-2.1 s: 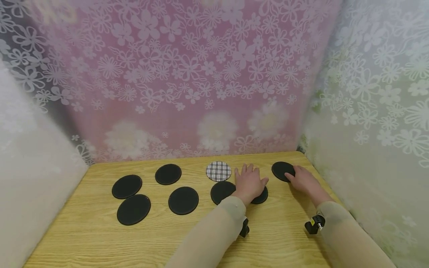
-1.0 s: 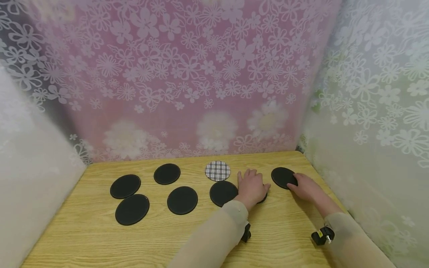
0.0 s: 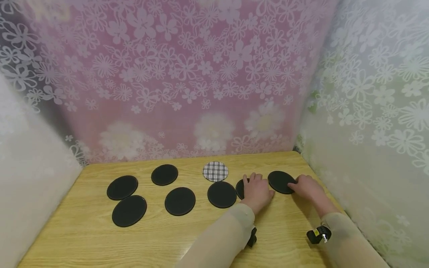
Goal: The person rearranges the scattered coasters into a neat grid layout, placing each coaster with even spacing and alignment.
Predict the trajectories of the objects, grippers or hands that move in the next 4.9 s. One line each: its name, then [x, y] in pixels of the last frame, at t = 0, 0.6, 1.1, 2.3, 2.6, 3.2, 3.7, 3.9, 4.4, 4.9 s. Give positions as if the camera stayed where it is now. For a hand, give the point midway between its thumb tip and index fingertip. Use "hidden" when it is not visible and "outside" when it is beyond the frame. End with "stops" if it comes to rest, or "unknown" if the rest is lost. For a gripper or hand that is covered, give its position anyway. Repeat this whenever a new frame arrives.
round black coaster: [282, 182] [282, 182] [281, 178] [258, 169] [252, 168] [244, 166] [243, 167] stops
left hand: [276, 188] [276, 188] [275, 183] [251, 171] [244, 171] [237, 170] stops
right hand: [295, 186] [298, 186] [299, 178] [275, 168] [268, 166] [260, 164] [258, 166] [258, 165] stops

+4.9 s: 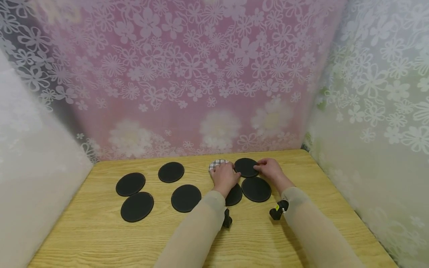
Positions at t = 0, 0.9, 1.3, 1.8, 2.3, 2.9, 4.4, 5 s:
left hand: [242, 170] [242, 170] [242, 170] [238, 166] [231, 165] [213, 170] [180, 194] [179, 200]
right hand: [261, 164] [260, 165] [260, 165] [259, 163] [252, 161] [234, 167] [202, 193] [202, 200]

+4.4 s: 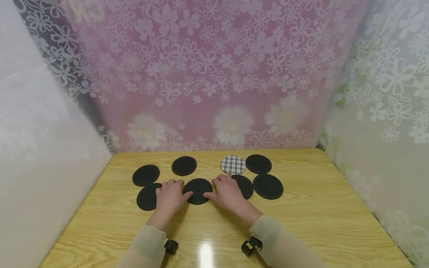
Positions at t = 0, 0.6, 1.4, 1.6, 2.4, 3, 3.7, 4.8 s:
round black coaster: [198, 191] [198, 191] [199, 188] [201, 184] [210, 186] stops
left hand: [193, 188] [192, 193] [192, 190] [195, 186] [203, 189] stops
right hand: [213, 188] [214, 194] [216, 187] [218, 183] [225, 182] stops

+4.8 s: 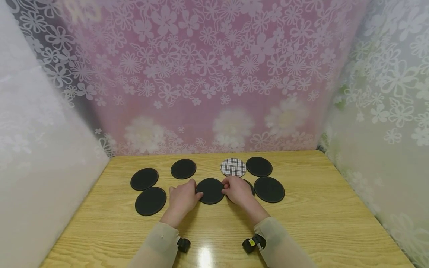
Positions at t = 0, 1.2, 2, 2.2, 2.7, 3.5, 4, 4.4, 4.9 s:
left hand: [204, 192] [198, 177] [183, 166] [181, 165] [180, 164] [178, 170] stops
right hand: [226, 187] [221, 176] [210, 166] [208, 165] [203, 167] [197, 172] stops

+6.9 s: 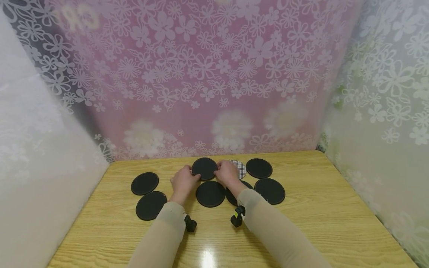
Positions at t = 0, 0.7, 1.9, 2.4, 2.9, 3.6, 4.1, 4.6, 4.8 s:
left hand: [201, 172] [202, 173] [204, 174] [204, 173] [202, 172] [186, 177] [171, 184] [158, 190] [155, 193]
right hand: [220, 168] [221, 169] [222, 170] [222, 170] [219, 168] [207, 174] [199, 179] [189, 185] [186, 186]

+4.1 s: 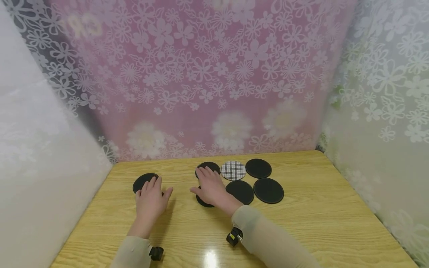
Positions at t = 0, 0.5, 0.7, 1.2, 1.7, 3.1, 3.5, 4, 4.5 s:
left hand: [171, 183] [159, 190] [156, 192] [149, 198] [147, 201] [147, 207] [148, 207] [150, 207] [154, 203]
right hand: [198, 178] [188, 184] [185, 186] [179, 192] [175, 196] [172, 203] [172, 203] [174, 202] [176, 196]

